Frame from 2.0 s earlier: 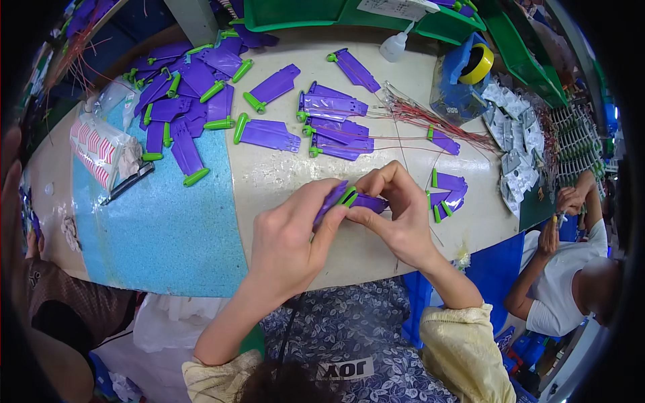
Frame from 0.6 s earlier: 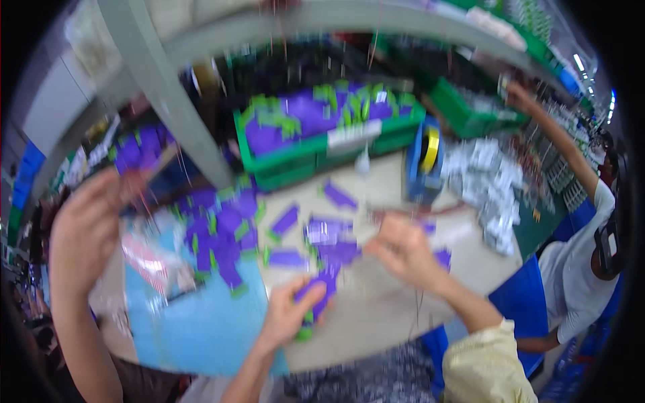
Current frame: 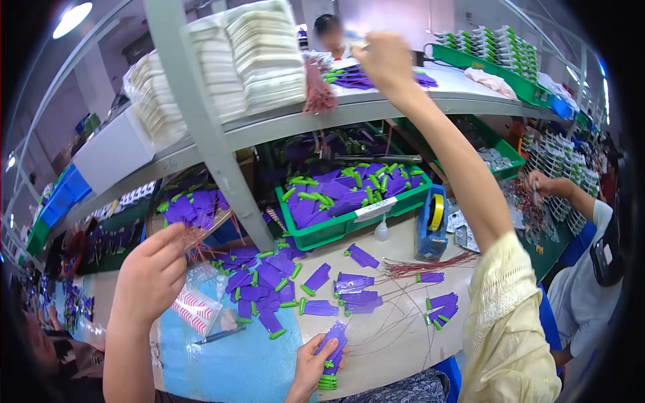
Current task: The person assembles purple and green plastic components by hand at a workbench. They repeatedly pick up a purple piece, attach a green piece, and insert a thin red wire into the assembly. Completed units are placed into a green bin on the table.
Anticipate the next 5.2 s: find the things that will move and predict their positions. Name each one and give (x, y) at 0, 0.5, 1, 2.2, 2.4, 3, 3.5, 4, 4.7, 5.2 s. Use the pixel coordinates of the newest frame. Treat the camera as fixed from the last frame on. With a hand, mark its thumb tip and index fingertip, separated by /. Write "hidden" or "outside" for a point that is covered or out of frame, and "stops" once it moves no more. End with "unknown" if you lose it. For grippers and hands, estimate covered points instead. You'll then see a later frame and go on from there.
stack of wired purple and green assemblies: (332, 353) (326, 380) (324, 365) (341, 371) (326, 369) (329, 333) (340, 337) (359, 349) (351, 346) (345, 351)
small white glue bottle: (356, 42) (222, 321) hidden hidden hidden hidden hidden hidden hidden hidden
small purple cover with green tip: hidden hidden hidden (389, 320) (357, 324) (357, 328) (364, 334) (363, 339) hidden hidden
left hand: (335, 338)/(340, 339) (331, 354)/(332, 342) (324, 350)/(332, 354) (360, 374)/(359, 366) (347, 369)/(341, 363) (336, 335)/(332, 325) (353, 341)/(348, 331) (371, 334)/(374, 340) (356, 348)/(352, 346) (350, 351)/(345, 346)
right hand: (352, 49)/(366, 43) (224, 330)/(220, 311) (325, 327)/(313, 305) (398, 312)/(396, 309) (363, 319)/(360, 315) (353, 336)/(352, 329) (376, 335)/(379, 328) (416, 305)/(417, 301) (463, 344)/(462, 337) (450, 270)/(450, 262)

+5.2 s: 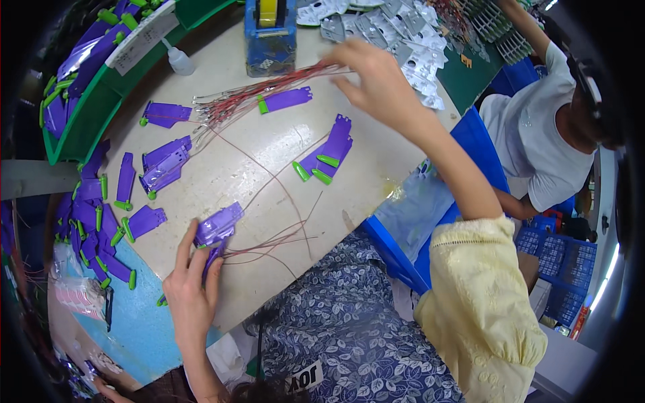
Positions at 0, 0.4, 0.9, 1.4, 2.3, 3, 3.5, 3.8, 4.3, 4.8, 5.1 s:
stack of wired purple and green assemblies: (209, 262) (229, 278) (209, 266) (216, 276) (210, 275) (200, 272) (199, 253) (199, 267) (209, 296) (185, 283) (194, 282)
small purple cover with green tip: (337, 141) (337, 141) (348, 147) (211, 220) (212, 260) (177, 274) hidden hidden hidden hidden hidden
small purple cover with green tip: hidden (314, 136) (314, 136) (314, 136) (314, 136) (314, 136) (327, 129) (330, 118) (213, 212) (207, 218) (207, 218)
purple and green blade with red wire: (220, 222) (220, 222) (220, 222) (234, 206) (238, 237) (198, 255) hidden hidden hidden hidden hidden
left hand: (216, 259)/(205, 254) (231, 272)/(223, 263) (239, 251)/(231, 238) (235, 262)/(225, 256) (230, 262)/(212, 235) (196, 261)/(196, 259) (211, 245)/(199, 237) (217, 256)/(206, 245) (233, 285)/(222, 273) (200, 252)/(175, 235) (102, 151)/(88, 139)
right hand: (332, 78)/(329, 65) (343, 138)/(341, 127) (345, 154)/(346, 142) (229, 204)/(218, 195) (244, 234)/(238, 216) (190, 200)/(179, 187) (350, 149)/(328, 139) (343, 123)/(336, 112) (217, 198)/(217, 194) (222, 72)/(229, 43) (262, 3)/outside

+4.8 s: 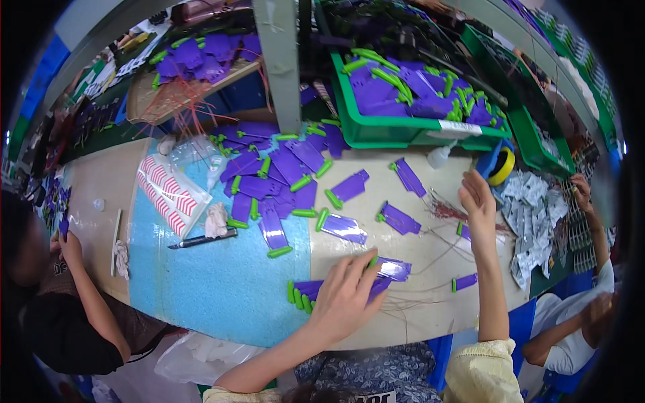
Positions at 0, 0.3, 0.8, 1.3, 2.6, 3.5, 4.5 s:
green bin of purple parts: (423, 101) (423, 101) (423, 101) (408, 105) (406, 103) (402, 106) (405, 109)
left hand: (377, 284)/(374, 260) (343, 142)/(337, 119) (343, 135)/(345, 119) (324, 139)/(326, 117) (335, 139)/(325, 105) (320, 185)/(298, 148) (281, 115)/(299, 117)
right hand: (459, 191)/(468, 174) (484, 154)/(491, 149) (486, 159)/(488, 154) (476, 153)/(476, 145) (478, 152)/(476, 145) (468, 164)/(472, 150) (483, 145)/(471, 135)

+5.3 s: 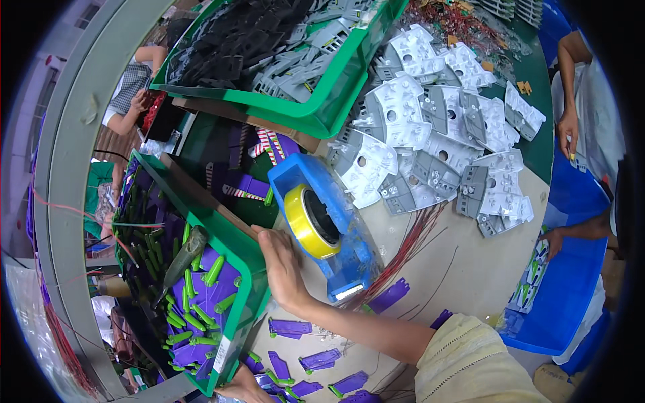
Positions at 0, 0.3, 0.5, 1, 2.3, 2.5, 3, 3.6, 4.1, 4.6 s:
green bin of purple parts: (202, 287) (198, 289) (199, 289) (203, 283) (210, 298) (212, 308) stops
purple blade with green tip: hidden hidden hidden hidden hidden hidden (242, 383) (251, 363) outside outside
left hand: (202, 378)/(201, 358) (201, 379)/(202, 357) (205, 376)/(203, 357) (209, 371)/(206, 352) (211, 371)/(212, 350) outside/(237, 384) outside outside outside outside/(280, 402)
right hand: (266, 233)/(253, 228) (257, 235)/(250, 229) (256, 232)/(251, 224) (258, 219)/(249, 214) (269, 208)/(264, 200) (289, 280)/(293, 240) (312, 377)/(300, 368) (263, 345)/(256, 341) outside (353, 394)/(336, 388)

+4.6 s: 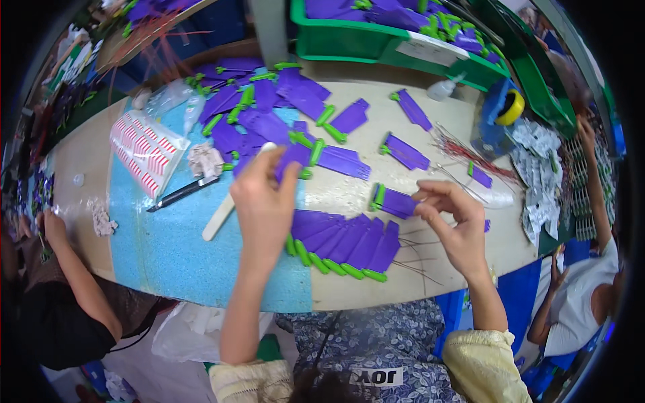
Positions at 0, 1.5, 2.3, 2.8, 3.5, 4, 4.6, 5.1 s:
small purple cover with green tip: (396, 203) (417, 227) (434, 235) (436, 234) (432, 235) (435, 248) (411, 237) (383, 179)
purple and green blade with red wire: (394, 203) (416, 227) (433, 228) (436, 232) (432, 234) (435, 248) (412, 239) (382, 179)
left hand: (287, 167)/(278, 150) (408, 235)/(406, 205) (426, 249)/(430, 212) (425, 243)/(421, 194) (426, 243)/(426, 196) (431, 250)/(442, 220) (431, 235)/(425, 242) (395, 187)/(384, 182)
right hand: (423, 210)/(423, 184) (440, 233)/(443, 211) (457, 233)/(455, 225) (438, 248)/(441, 212) (445, 295)/(444, 285) (429, 267)/(430, 233) (473, 248)/(475, 247) (483, 229)/(489, 221)

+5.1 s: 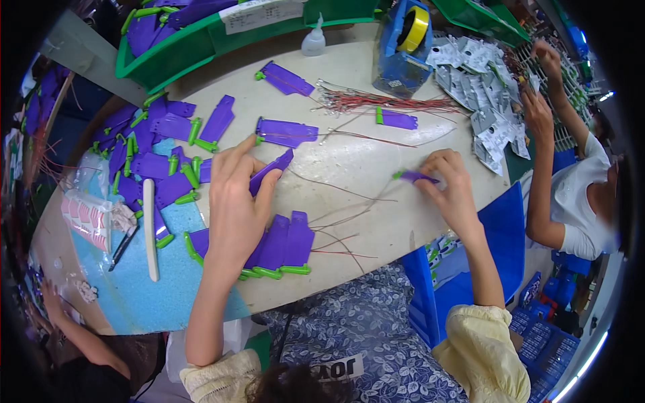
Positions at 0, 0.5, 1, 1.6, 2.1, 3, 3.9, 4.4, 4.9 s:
white nail file: (150, 229) (150, 229) (150, 229) (150, 229) (150, 229) (93, 145) (98, 128) stops
small purple cover with green tip: (270, 171) (249, 169) (228, 166) hidden hidden hidden hidden hidden hidden
small purple cover with green tip: (415, 176) (281, 135) (267, 152) (294, 210) (290, 213) (270, 272) (288, 242) (311, 238) (299, 234)
purple and green blade with red wire: (270, 171) (249, 169) (228, 166) (291, 197) (280, 205) (269, 252) (295, 240) (314, 242) (303, 237)
purple and green blade with red wire: (287, 132) (285, 140) (273, 152) (300, 205) (294, 209) (278, 265) (293, 238) (313, 233) (302, 229)
left hand: (275, 180)/(261, 180) (256, 191)/(256, 177) (238, 177)/(236, 169) (302, 219)/(290, 197) (292, 219)/(283, 201) (276, 271)/(270, 253) (302, 240)/(310, 221) (320, 221)/(341, 221) (314, 219)/(328, 225)
right hand: (420, 181)/(424, 170) (286, 130)/(284, 122) (271, 164)/(273, 140) (307, 216)/(325, 187) (309, 206)/(309, 177) (122, 128)/(119, 121) (313, 220)/(310, 199) (384, 170)/(390, 165) (333, 213)/(337, 193)

